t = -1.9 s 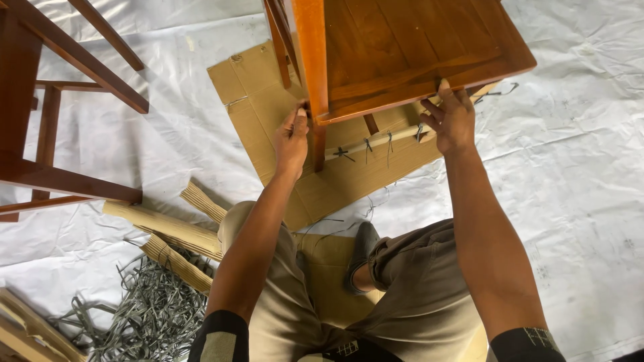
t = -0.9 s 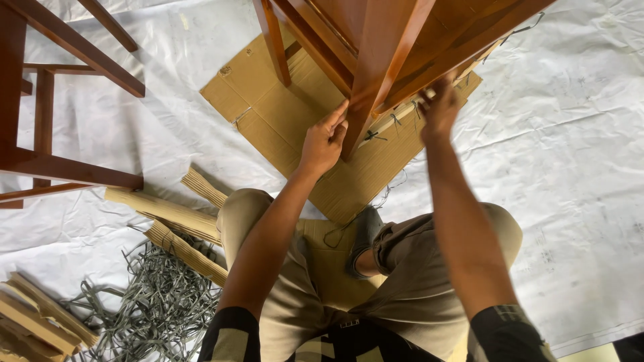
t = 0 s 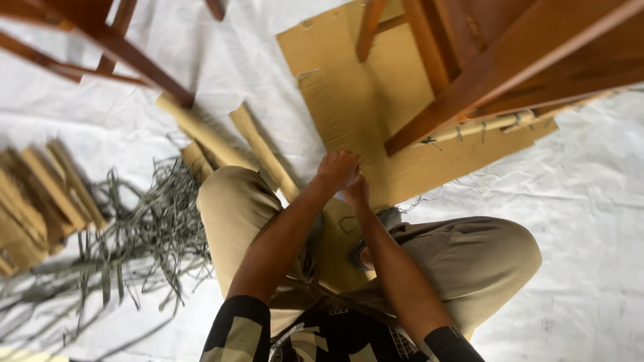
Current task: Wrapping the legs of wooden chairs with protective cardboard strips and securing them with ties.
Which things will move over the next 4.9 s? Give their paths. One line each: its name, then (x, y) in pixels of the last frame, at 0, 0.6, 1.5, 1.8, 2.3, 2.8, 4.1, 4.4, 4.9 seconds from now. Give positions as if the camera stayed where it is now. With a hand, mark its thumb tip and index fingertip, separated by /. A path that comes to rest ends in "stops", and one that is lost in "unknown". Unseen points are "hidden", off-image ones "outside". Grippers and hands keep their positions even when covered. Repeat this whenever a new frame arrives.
corrugated cardboard strip: (230, 165) (230, 165) (256, 167) (285, 171) (338, 133) (410, 130) (422, 125) stops
left hand: (356, 170)/(352, 168) (285, 201)/(282, 194) (274, 178)/(268, 173) (315, 206)/(308, 195) (347, 189)/(338, 169) (401, 151)/(394, 135) (416, 141)/(421, 103) (411, 144)/(414, 108) (409, 147)/(413, 119)
right hand: (346, 184)/(345, 186) (310, 200)/(308, 199) (307, 191)/(309, 188) (312, 158)/(304, 170) (340, 180)/(346, 158) (397, 162)/(417, 148) (420, 131)/(441, 123) (420, 132)/(450, 123) (417, 134)/(442, 127)

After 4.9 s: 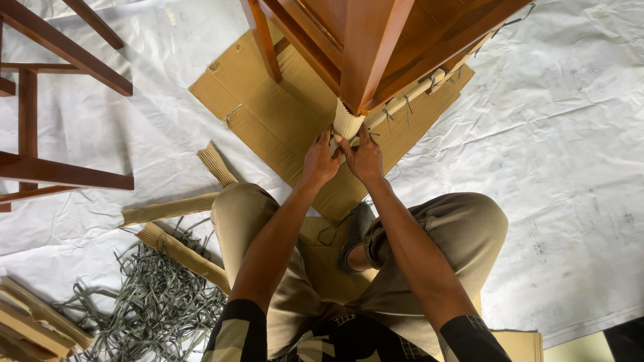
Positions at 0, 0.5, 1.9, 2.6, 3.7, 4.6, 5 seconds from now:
gray tie string: hidden hidden hidden hidden hidden (225, 263) (226, 211)
left hand: (339, 151)/(332, 125) (333, 158)/(322, 135) (348, 147)/(328, 126) (348, 150)/(333, 140) (258, 221)/(249, 217) (241, 270)/(234, 269) (229, 216)/(227, 208)
right hand: (337, 138)/(359, 123) (335, 146)/(366, 127) (352, 149)/(352, 143) (352, 151)/(357, 139) (287, 219)/(293, 217) (276, 231)/(278, 228) (253, 212)/(255, 210)

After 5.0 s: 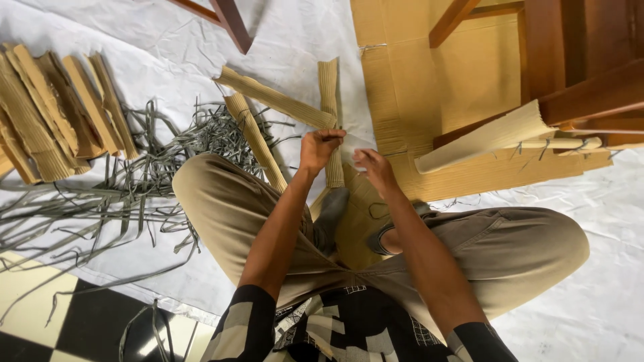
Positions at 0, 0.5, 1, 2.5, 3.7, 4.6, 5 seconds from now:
corrugated cardboard strip: (485, 139) (485, 139) (485, 139) (528, 132) (571, 132) outside outside
gray tie string: (340, 136) (393, 139) (448, 144) (520, 167) (525, 127) (532, 129) (531, 124)
left hand: (339, 141)/(343, 134) (397, 130)/(393, 122) (440, 114)/(437, 109) (531, 146)/(539, 117) (521, 120)/(519, 117) (522, 127)/(526, 124) (518, 127)/(523, 127)
right hand: (359, 153)/(356, 151) (391, 149)/(389, 144) (459, 161)/(456, 170) (528, 135)/(541, 137) (532, 131)/(546, 141) (523, 139)/(521, 144) (513, 115)/(512, 117)

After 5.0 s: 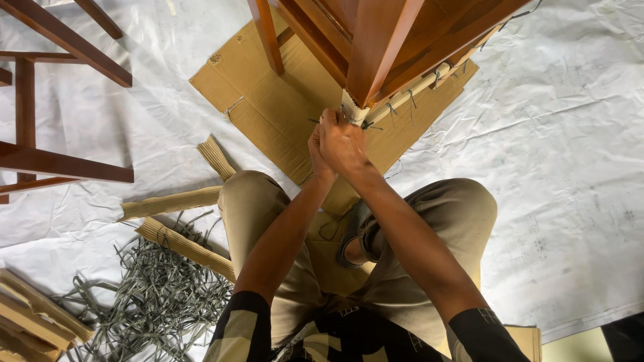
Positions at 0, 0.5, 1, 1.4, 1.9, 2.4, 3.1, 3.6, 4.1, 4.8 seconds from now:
gray tie string: (344, 118) (348, 119) (351, 121) (354, 123) (354, 121) (353, 122) (354, 118) stops
left hand: (338, 125)/(342, 122) (332, 120)/(335, 115) (338, 122)/(341, 114) (337, 113)/(341, 116) (338, 109)/(343, 113) (337, 109)/(342, 113) (338, 118)/(334, 114) (334, 114)/(331, 111) (344, 120)/(340, 118) (343, 119)/(339, 117)
right hand: (324, 122)/(327, 122) (324, 108)/(328, 87) (309, 113)/(311, 95) (389, 109)/(379, 114) (361, 89)/(360, 100) (369, 100)/(372, 90) (388, 110)/(386, 116) (391, 115)/(387, 120) (387, 125)/(383, 127) (384, 134)/(380, 139)

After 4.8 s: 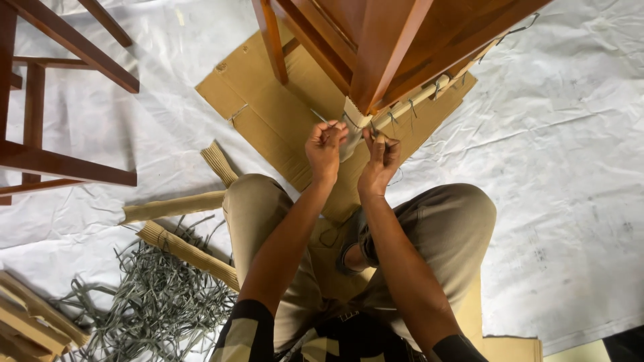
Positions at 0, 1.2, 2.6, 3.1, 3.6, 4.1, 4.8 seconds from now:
left hand: (341, 123)/(336, 121) (362, 136)/(359, 134) (322, 95)/(323, 94) (325, 102)/(326, 99) (337, 124)/(337, 123) (343, 130)/(341, 127) (354, 137)/(351, 134)
right hand: (380, 138)/(377, 143) (356, 147)/(356, 149) (385, 99)/(378, 99) (396, 97)/(387, 97) (368, 136)/(365, 138) (360, 140)/(356, 142) (367, 137)/(367, 135)

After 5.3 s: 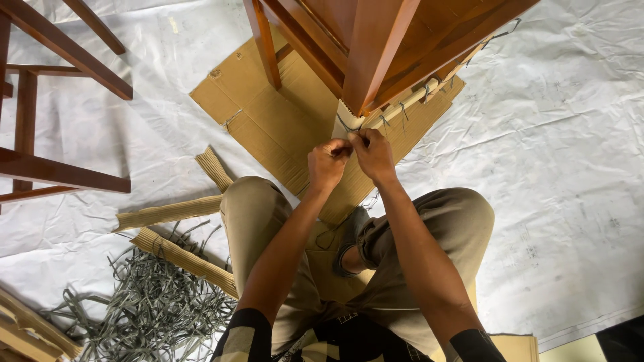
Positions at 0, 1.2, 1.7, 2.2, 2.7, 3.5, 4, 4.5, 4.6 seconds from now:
left hand: (349, 154)/(352, 146) (343, 133)/(342, 134) (349, 134)/(345, 137) (341, 126)/(343, 131) (346, 131)/(346, 131) (347, 141)/(345, 136) (339, 133)/(338, 129) (340, 131)/(338, 125) (344, 136)/(340, 127)
right hand: (351, 135)/(354, 139) (353, 143)/(348, 134) (350, 139)/(349, 135) (352, 137)/(351, 136) (353, 138)/(349, 132) (353, 138)/(352, 135) (362, 137)/(366, 137) (363, 136)/(365, 132) (357, 136)/(364, 132)

